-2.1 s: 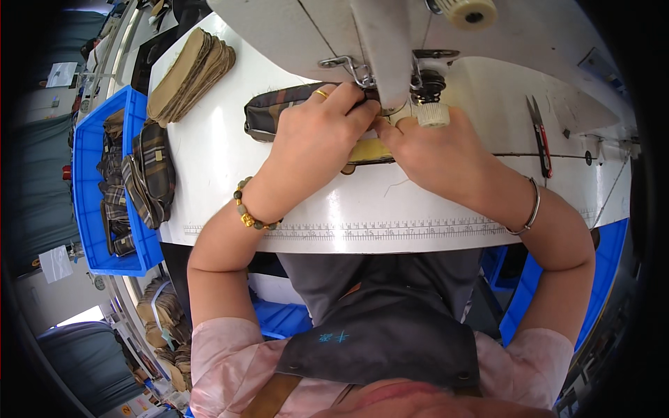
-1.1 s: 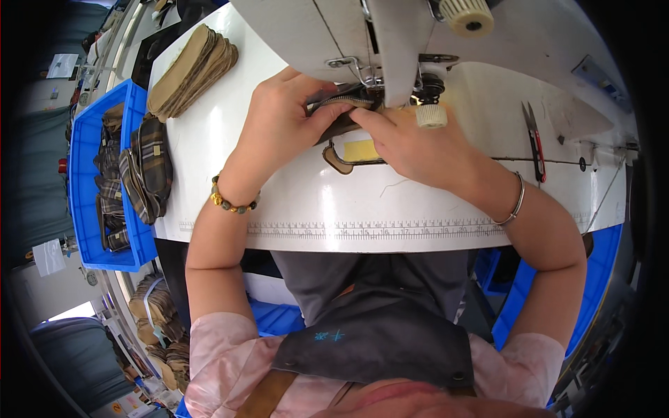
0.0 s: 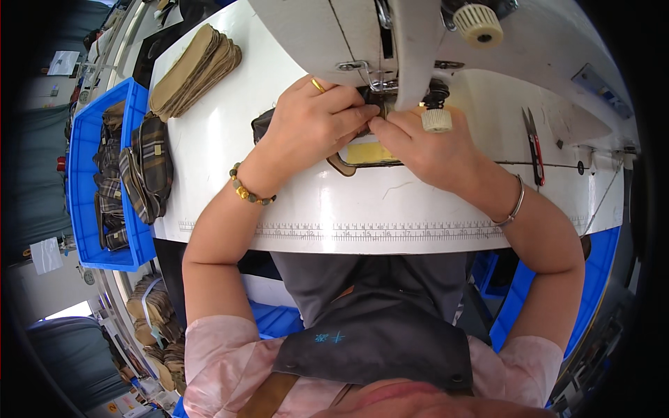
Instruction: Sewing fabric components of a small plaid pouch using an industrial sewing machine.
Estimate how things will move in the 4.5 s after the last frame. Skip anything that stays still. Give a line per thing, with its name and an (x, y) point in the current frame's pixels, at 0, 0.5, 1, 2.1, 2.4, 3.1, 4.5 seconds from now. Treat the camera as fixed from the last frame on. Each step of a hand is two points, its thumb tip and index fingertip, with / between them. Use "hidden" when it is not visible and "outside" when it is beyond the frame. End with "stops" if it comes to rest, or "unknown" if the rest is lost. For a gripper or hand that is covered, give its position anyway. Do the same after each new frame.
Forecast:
plaid pouch with tan lining: (314, 120) (314, 120) (315, 121) (314, 119) (323, 118) (324, 125) (330, 165)
left hand: (360, 126)/(367, 114) (352, 123)/(367, 114) (348, 121)/(370, 111) (353, 122)/(369, 110) (354, 124)/(368, 112) (343, 124)/(369, 113) (349, 115)/(367, 103)
right hand: (393, 135)/(393, 133) (394, 150)/(380, 131) (392, 152)/(385, 142) (401, 142)/(392, 132) (402, 145)/(394, 136) (400, 148)/(397, 144) (399, 141)/(389, 133)

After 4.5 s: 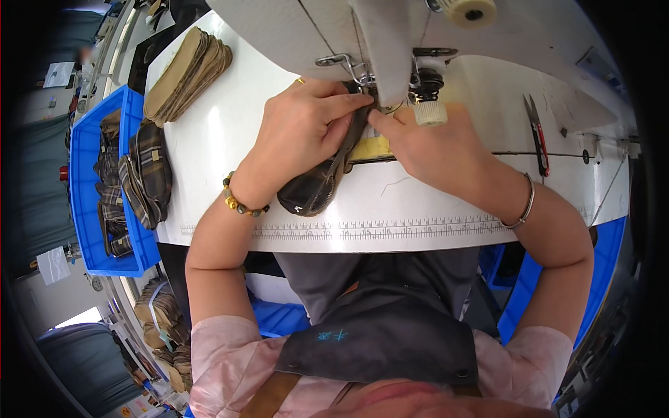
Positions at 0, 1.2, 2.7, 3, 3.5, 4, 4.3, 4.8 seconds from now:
plaid pouch with tan lining: (326, 162) (333, 163) (340, 155) (346, 154) (345, 154) (349, 152) stops
left hand: (343, 110)/(361, 96) (355, 115)/(366, 101) (321, 127)/(304, 135) (359, 174)/(321, 174) (345, 144)/(306, 153) (353, 163)/(366, 143) (344, 168)/(364, 150) (357, 177)/(366, 161)
right hand: (397, 135)/(386, 127) (394, 134)/(386, 128) (391, 191)/(391, 180) (386, 170)/(395, 163) (384, 194)/(392, 190) (389, 191)/(404, 189) (391, 213)/(393, 201) (393, 216)/(400, 207)

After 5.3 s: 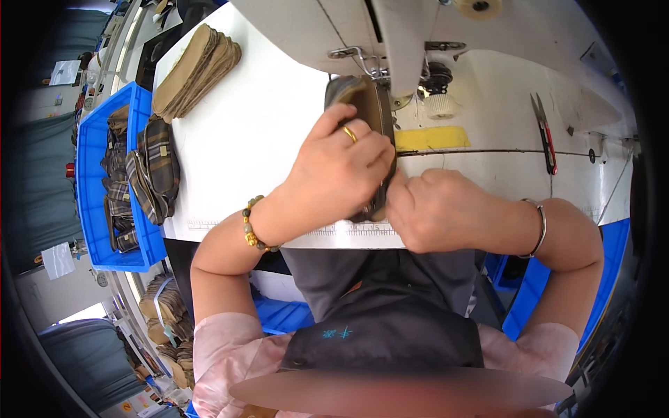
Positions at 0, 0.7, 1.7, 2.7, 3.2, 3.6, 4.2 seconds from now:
plaid pouch with tan lining: (361, 142) (365, 134) (355, 120) (356, 109) (343, 100) (344, 92) (342, 102)
left hand: (370, 168)/(385, 153) (361, 154)/(382, 137) (368, 129)/(379, 113) (364, 131)/(379, 117) (353, 115)/(368, 89) (363, 126)/(376, 104) (361, 126)/(369, 111)
right hand: (412, 209)/(418, 200) (407, 197)/(406, 180) (408, 175)/(412, 163) (406, 174)/(401, 153) (408, 156)/(398, 140) (403, 150)/(407, 144) (398, 137)/(404, 134)

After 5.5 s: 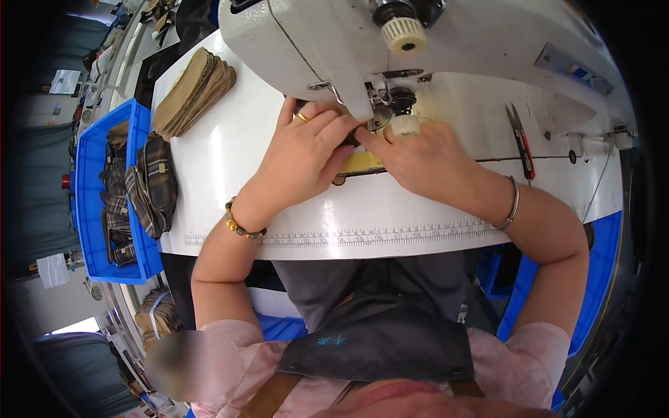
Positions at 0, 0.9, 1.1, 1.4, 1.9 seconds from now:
left hand: (339, 149)/(356, 119) (335, 149)/(356, 125) (343, 149)/(358, 128) (344, 131)/(346, 123) (348, 134)/(351, 122)
right hand: (385, 150)/(383, 144) (382, 155)/(375, 144) (387, 157)/(376, 146) (385, 149)/(381, 140) (375, 136)/(376, 132)

